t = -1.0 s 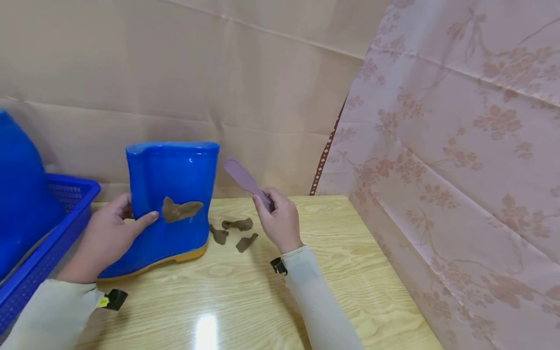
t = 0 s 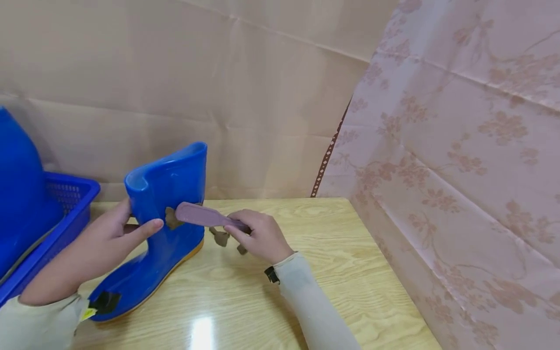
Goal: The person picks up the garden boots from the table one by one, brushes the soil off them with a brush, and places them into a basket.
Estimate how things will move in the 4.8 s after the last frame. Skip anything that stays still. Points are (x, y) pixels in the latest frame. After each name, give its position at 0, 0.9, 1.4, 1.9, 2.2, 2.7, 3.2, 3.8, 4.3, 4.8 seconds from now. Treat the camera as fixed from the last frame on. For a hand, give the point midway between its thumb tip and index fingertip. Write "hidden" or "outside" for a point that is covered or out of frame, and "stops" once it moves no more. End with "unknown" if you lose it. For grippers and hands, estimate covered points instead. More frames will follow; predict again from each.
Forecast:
mauve shoe brush: (212, 218) (199, 211) (206, 217) (199, 219) (208, 220) (203, 219) (212, 219) (209, 221) (201, 220) (207, 218)
left hand: (158, 199) (157, 212) (159, 217) (160, 221) (156, 218) (162, 221) (161, 220) (160, 217) (166, 224) (164, 222)
right hand: (226, 226) (214, 219) (217, 223) (214, 225) (219, 224) (216, 225) (225, 222) (221, 225) stops

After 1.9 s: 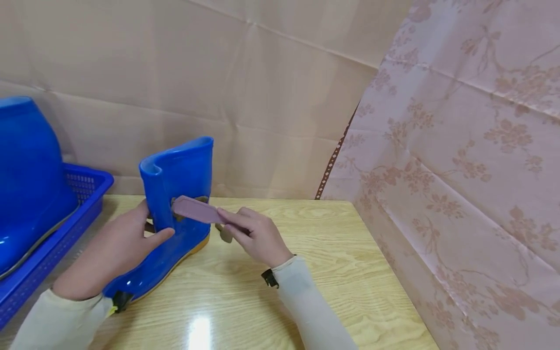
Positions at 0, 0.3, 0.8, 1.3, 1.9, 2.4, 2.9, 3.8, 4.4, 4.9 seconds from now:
mauve shoe brush: (208, 214) (217, 216) (212, 214) (221, 215) (218, 217) (211, 215) (216, 214) (217, 214) (219, 215) (211, 219)

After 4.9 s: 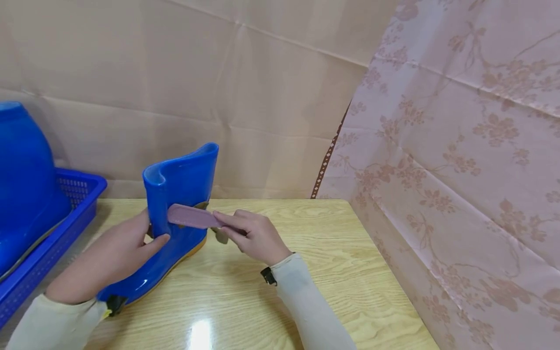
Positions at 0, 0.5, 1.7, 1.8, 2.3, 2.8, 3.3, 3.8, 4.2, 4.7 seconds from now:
mauve shoe brush: (205, 220) (214, 216) (217, 214) (213, 213) (213, 216) (207, 217) (214, 217) (206, 220) (221, 217) (215, 220)
large brown soil clump: (200, 205) (200, 205) (200, 205) (200, 205) (200, 205) (200, 205) (200, 205) (196, 205) (201, 201) (223, 233)
left hand: (171, 222) (162, 213) (164, 214) (166, 216) (163, 214) (167, 216) (163, 211) (170, 217) (162, 213) (168, 216)
right hand: (219, 224) (225, 220) (227, 218) (226, 218) (224, 220) (221, 222) (225, 220) (220, 223) (231, 221) (228, 222)

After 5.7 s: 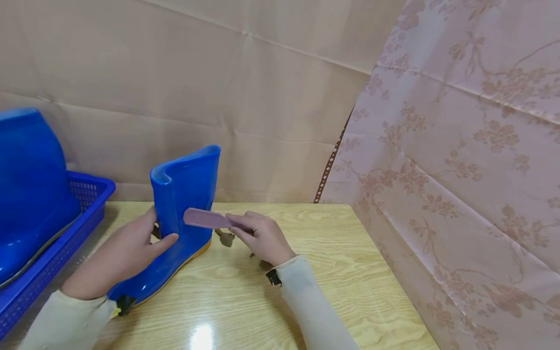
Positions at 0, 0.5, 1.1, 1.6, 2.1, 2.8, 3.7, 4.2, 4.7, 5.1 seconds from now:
blue rubber boot: (178, 228) (173, 226) (174, 226) (173, 224) (174, 224) (173, 225) (174, 223) (174, 223) (178, 225) (174, 218)
mauve shoe brush: (218, 221) (238, 219) (249, 196) (268, 192) (269, 201) (290, 233) hidden hidden hidden hidden
left hand: (176, 218) (171, 215) (172, 214) (170, 212) (170, 212) (170, 211) (171, 212) (171, 212) (174, 213) (165, 205)
right hand: (231, 223) (247, 223) (260, 214) (274, 212) (277, 220) (297, 244) (266, 209) (264, 214) (270, 211) (272, 214)

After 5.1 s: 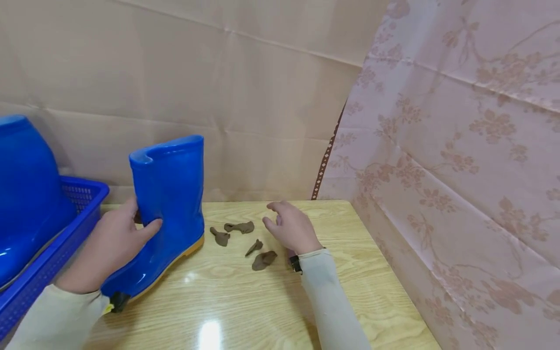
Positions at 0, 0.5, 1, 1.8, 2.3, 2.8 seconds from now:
blue rubber boot: (165, 219) (131, 202) (84, 182) (38, 188) (12, 192) hidden
left hand: (155, 206) (120, 195) (70, 170) unknown
right hand: (265, 213) (261, 223) (236, 228) (207, 226) (213, 227) unknown

